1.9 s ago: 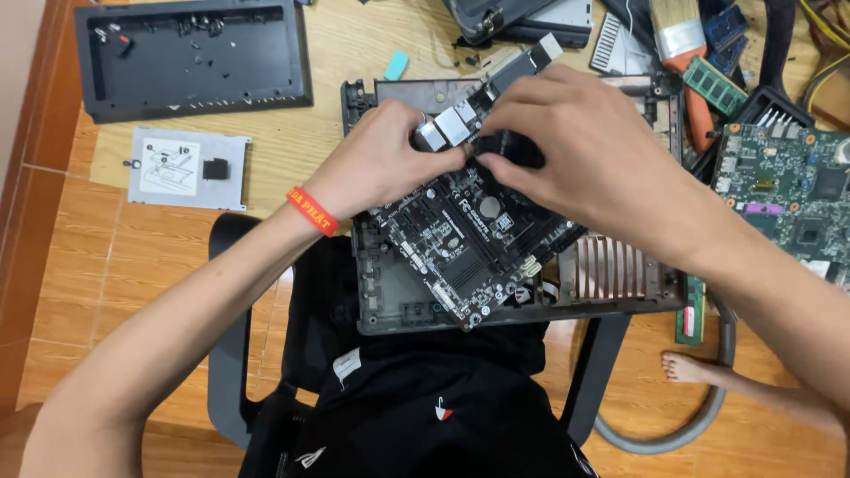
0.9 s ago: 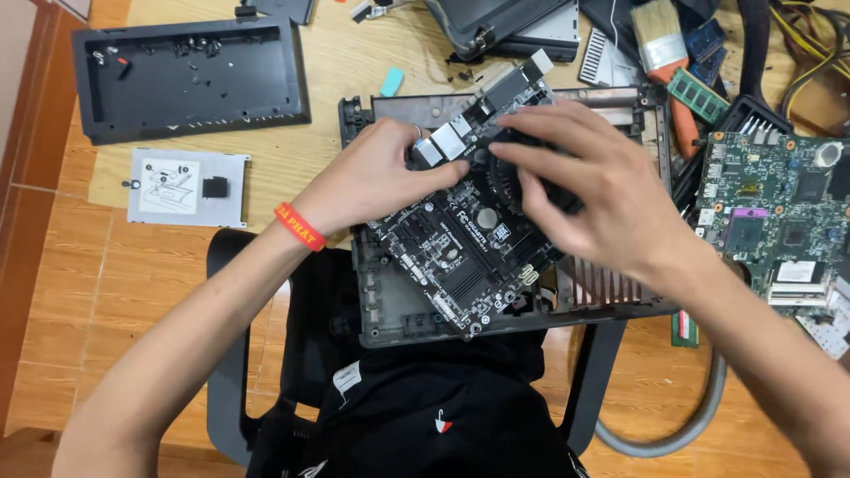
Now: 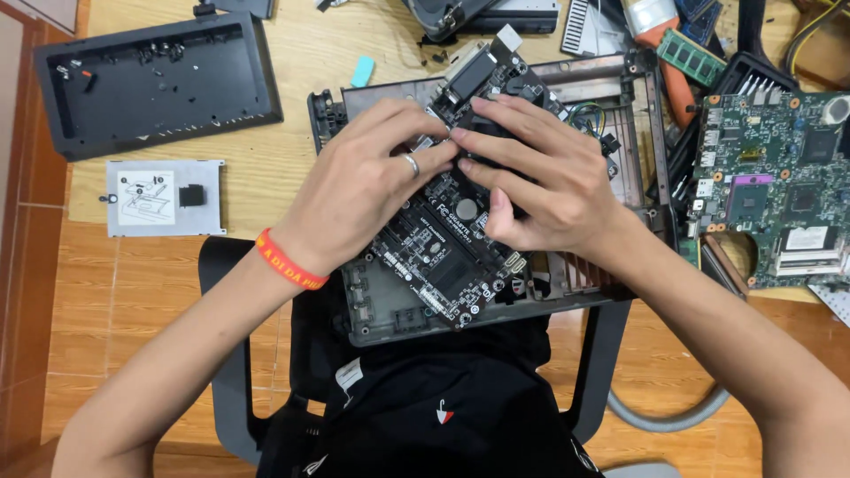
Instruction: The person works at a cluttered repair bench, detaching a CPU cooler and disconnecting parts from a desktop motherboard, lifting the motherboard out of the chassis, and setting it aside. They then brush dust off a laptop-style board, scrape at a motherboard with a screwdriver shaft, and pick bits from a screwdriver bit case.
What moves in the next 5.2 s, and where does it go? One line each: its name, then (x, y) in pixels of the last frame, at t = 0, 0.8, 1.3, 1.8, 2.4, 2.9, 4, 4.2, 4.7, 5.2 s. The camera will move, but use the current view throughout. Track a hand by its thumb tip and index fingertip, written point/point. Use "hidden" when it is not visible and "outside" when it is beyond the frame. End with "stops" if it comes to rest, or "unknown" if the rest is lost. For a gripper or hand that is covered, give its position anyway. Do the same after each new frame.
black desktop motherboard with CPU cooler: (475, 186) (479, 188) (482, 189) (482, 190) (481, 193) (484, 183) (472, 50) (494, 54) (498, 97) (489, 112)
left hand: (435, 176)/(450, 149) (446, 170)/(446, 139) (446, 170)/(447, 143) (446, 165)/(444, 142) (446, 168)/(445, 139) (451, 163)/(450, 131) (361, 19)/(401, 28) (354, 53)/(404, 39) (442, 162)/(369, 60) (441, 179)/(368, 80)
right hand: (496, 182)/(475, 163) (498, 188)/(468, 165) (496, 194)/(472, 171) (501, 204)/(473, 166) (501, 202)/(469, 170) (536, 256)/(505, 224) unknown

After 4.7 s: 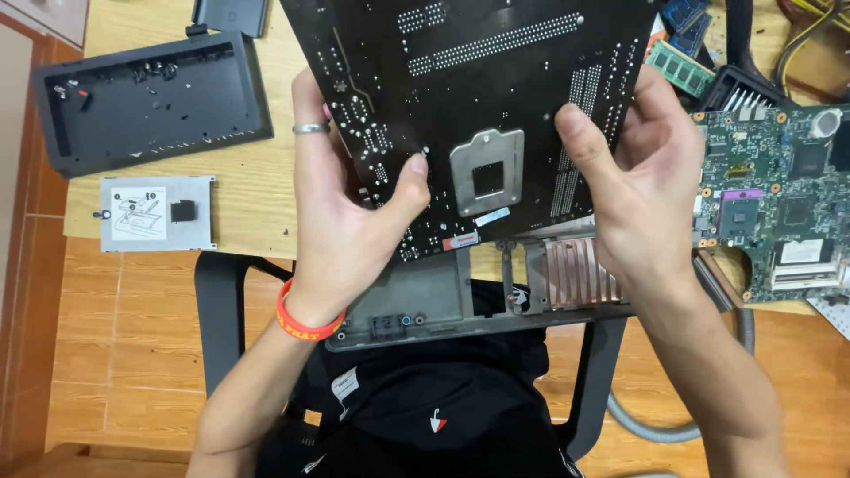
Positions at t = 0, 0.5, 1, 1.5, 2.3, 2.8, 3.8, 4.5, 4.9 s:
black desktop motherboard with CPU cooler: (471, 100) (464, 115) (460, 119) (459, 122) (458, 128) (459, 124) (453, 115) (476, 128) (558, 218)
left hand: (418, 165)/(341, 65) (419, 182)/(341, 84) (416, 188)/(329, 103) (411, 187)/(339, 104) (411, 191)/(337, 102) (412, 187)/(346, 102) (413, 174)/(366, 96) (418, 190)/(349, 81) (431, 255)/(366, 130)
right hand: (560, 115)/(576, 77) (552, 131)/(567, 87) (548, 138)/(566, 102) (544, 149)/(569, 121) (539, 152)/(559, 117) (535, 159)/(552, 123) (530, 161)/(545, 122) (544, 174)/(568, 118) (590, 209)/(632, 160)

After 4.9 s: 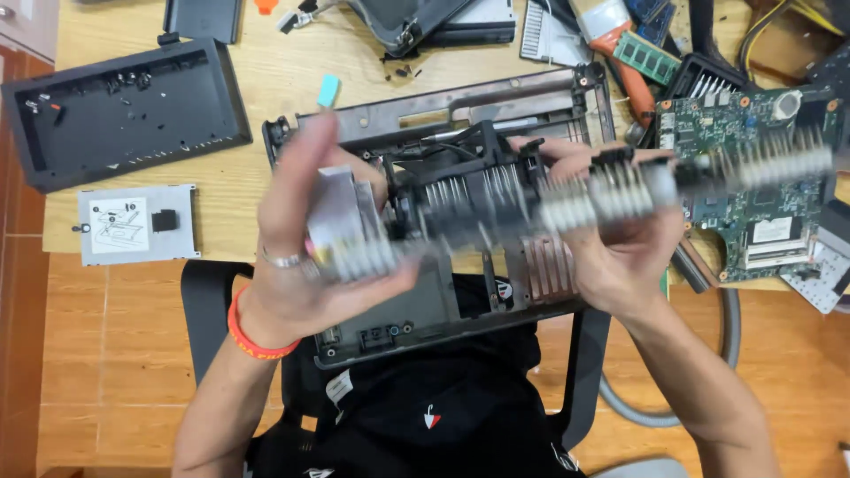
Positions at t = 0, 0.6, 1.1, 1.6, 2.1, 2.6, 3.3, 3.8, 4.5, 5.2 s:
black desktop motherboard with CPU cooler: (531, 212) (522, 234) (509, 251) (492, 209) (615, 239) (571, 265) (522, 275) (507, 271) (476, 227) (439, 173)
left hand: (411, 255)/(334, 134) (387, 224)/(373, 142) (409, 229)/(416, 152) (458, 203)/(411, 129) (554, 218)/(560, 167) (538, 354)/(538, 249) (523, 393)/(521, 269) (494, 360)/(499, 257) (422, 291)/(424, 232) (382, 227)/(360, 189)
right hand: (564, 203)/(601, 154) (574, 203)/(557, 161) (552, 178)/(489, 159) (538, 180)/(506, 120) (624, 213)/(655, 171) (624, 271)/(650, 244) (548, 288)/(587, 269) (517, 275)/(560, 266) (480, 263)/(520, 243) (450, 210)/(458, 180)

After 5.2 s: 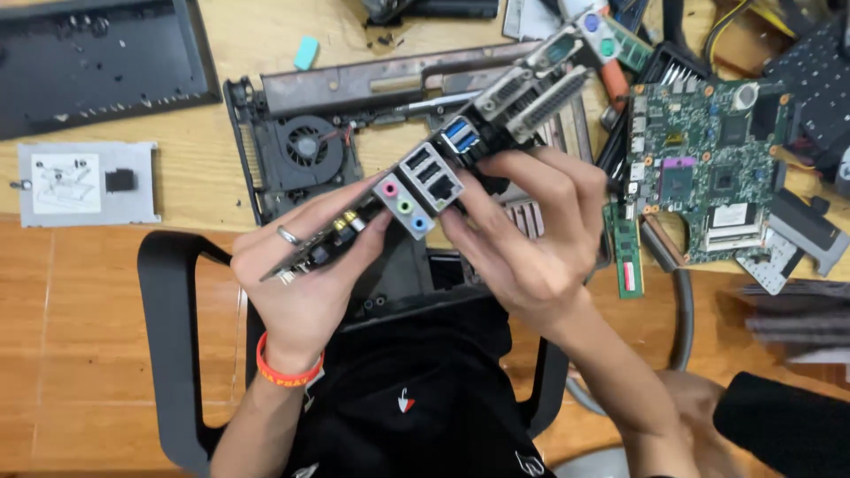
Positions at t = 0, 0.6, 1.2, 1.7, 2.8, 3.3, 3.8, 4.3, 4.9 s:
black desktop motherboard with CPU cooler: (445, 166) (403, 141) (347, 144) (331, 140) (313, 99) (307, 146) (351, 161) (384, 143) (334, 65)
left hand: (385, 218)/(368, 178) (370, 204)/(351, 189) (338, 163)/(327, 147) (338, 160)/(332, 154) (326, 138)/(323, 131) (272, 135)/(287, 136) (278, 130)/(175, 69) (353, 104)/(347, 79) (262, 26)/(251, 9)
right hand: (453, 204)/(466, 172) (434, 167)/(444, 146) (407, 129)/(411, 109) (393, 108)/(416, 78) (385, 92)/(427, 93) (471, 113)/(498, 97) (451, 159)/(460, 96) (478, 143)/(496, 83) (525, 144)/(544, 91)

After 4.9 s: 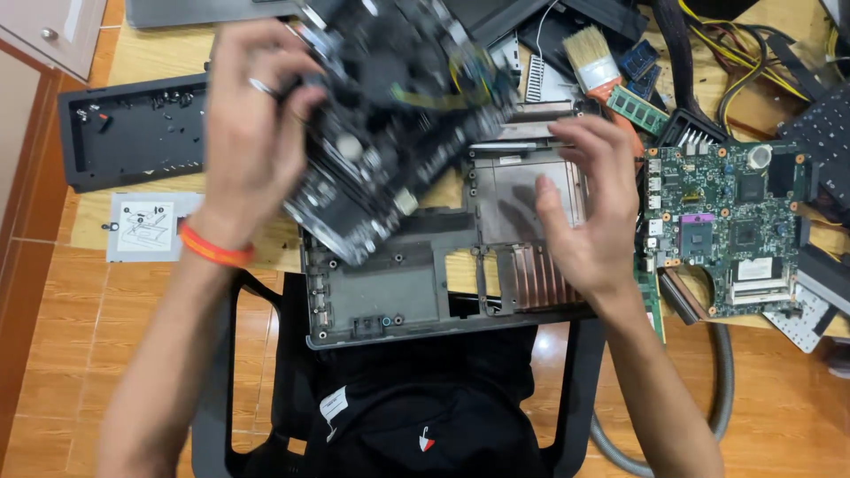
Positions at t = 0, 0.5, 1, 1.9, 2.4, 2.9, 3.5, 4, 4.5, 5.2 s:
black desktop motherboard with CPU cooler: (372, 119) outside outside outside stops
green laptop motherboard: (724, 226) (724, 226) (724, 226) (724, 226) (738, 218) (751, 223) (612, 183) (468, 240) (469, 241) (460, 236)
laptop heatsink with copper pipe: (681, 296) (681, 296) (681, 296) (692, 296) (696, 293) (714, 306) (702, 287) (692, 299) stops
left hand: (315, 91)/(308, 79) outside outside (487, 192)/(501, 157) (685, 259)/(725, 130) (749, 177)/(707, 152) (612, 94)/(558, 102) (440, 165)/(416, 163) (433, 215)/(413, 156) (351, 234)/(335, 171)
right hand: (537, 185)/(552, 138) (522, 206)/(520, 181) (541, 217)/(537, 197) (675, 296)/(720, 280) (676, 299)/(694, 285) (686, 298)/(704, 292) (709, 310)/(712, 294) (696, 302)/(696, 288) (676, 297)/(685, 281) (681, 299)/(682, 276)

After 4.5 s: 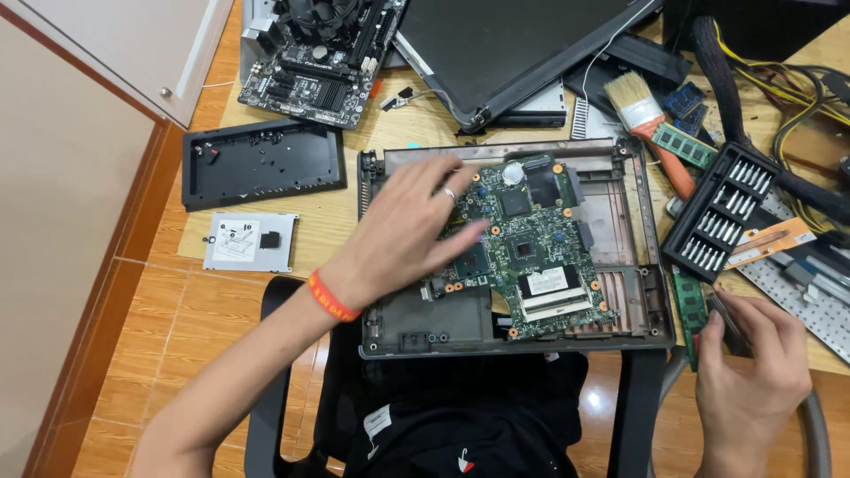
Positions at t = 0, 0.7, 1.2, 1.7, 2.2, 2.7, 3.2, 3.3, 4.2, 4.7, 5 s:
green laptop motherboard: (511, 246) (502, 243) (503, 245) (495, 248) (494, 246) (495, 247) (494, 244) (496, 246) (494, 238) stops
laptop heatsink with copper pipe: (730, 320) (730, 316) (735, 314) (735, 314) (756, 300) (751, 300) (746, 305) (751, 305) (736, 298) stops
left hand: (480, 222)/(464, 172) (408, 236)/(398, 184) (441, 307)/(429, 192) (435, 295)/(438, 204) (434, 295)/(438, 204) (434, 293)/(438, 203) (434, 290)/(440, 202) stops
right hand: (717, 318)/(725, 302) (722, 321)/(721, 297) (661, 335)/(690, 303) (675, 329)/(690, 286) (712, 319)/(718, 290) (770, 312)/(781, 290) (744, 317)/(761, 290) (742, 318)/(759, 295) (846, 239)/outside (844, 238)/outside (798, 204)/(807, 201)

